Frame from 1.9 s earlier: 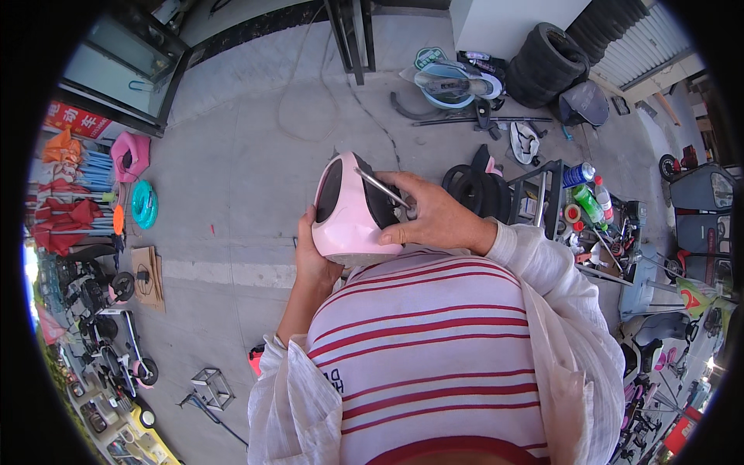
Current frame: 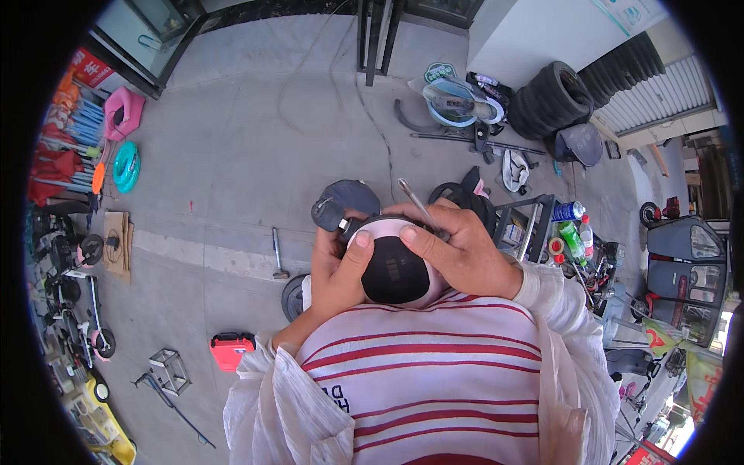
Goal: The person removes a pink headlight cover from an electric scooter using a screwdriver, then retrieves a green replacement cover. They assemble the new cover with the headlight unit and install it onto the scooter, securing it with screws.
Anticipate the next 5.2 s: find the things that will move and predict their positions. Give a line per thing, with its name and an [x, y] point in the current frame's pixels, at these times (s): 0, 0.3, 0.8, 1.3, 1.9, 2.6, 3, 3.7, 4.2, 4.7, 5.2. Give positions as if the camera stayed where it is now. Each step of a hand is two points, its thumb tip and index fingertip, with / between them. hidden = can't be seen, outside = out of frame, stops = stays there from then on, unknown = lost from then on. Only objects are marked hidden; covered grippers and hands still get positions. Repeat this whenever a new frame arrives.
pink and black headlight unit: [392, 262] [374, 227] [367, 241] [326, 224] [418, 242] [462, 253] [468, 224] [497, 235] [511, 242] [488, 212] [491, 231]
metal screwdriver: [421, 207] [437, 154] [403, 244] [411, 215] [429, 207] [474, 225] [488, 173] [510, 186] [522, 192] [544, 187] [495, 207]
left hand: [363, 232]/[361, 210] [310, 185]/[345, 184] [303, 196]/[347, 192] [313, 199]/[344, 192] [328, 201]/[339, 198] [452, 238]/[451, 218] [440, 183]/[445, 179] [498, 246]/[484, 196] [499, 223]/[499, 205] [408, 165]/[441, 165] [476, 212]/[457, 188]
right hand: [406, 237]/[395, 215] [413, 183]/[408, 173] [404, 284]/[407, 234] [400, 264]/[376, 201] [430, 246]/[420, 211] [482, 245]/[455, 225] [489, 197]/[466, 203] [520, 208]/[491, 205] [524, 217]/[494, 210] [547, 216]/[501, 188] [509, 237]/[480, 186]

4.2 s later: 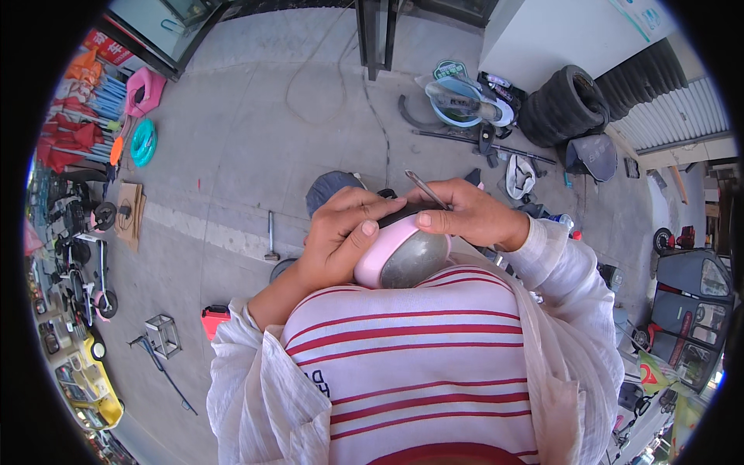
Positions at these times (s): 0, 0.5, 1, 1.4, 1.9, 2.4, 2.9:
pink and black headlight unit: [402, 248] [384, 212] [365, 232] [348, 258] [355, 269] [366, 241] [360, 204]
metal screwdriver: [428, 192] [457, 188] [372, 207] [354, 250] [362, 251] [395, 192] [446, 185]
left hand: [376, 225]/[395, 205] [295, 162]/[349, 161] [337, 210]/[336, 185] [333, 268]/[328, 232] [343, 267]/[339, 246] [343, 217]/[342, 189] [341, 228]/[315, 168]
right hand: [416, 220]/[400, 211] [448, 223]/[411, 188] [378, 241]/[365, 183] [358, 281]/[345, 227] [361, 281]/[357, 242] [373, 237]/[372, 205] [405, 213]/[393, 169]

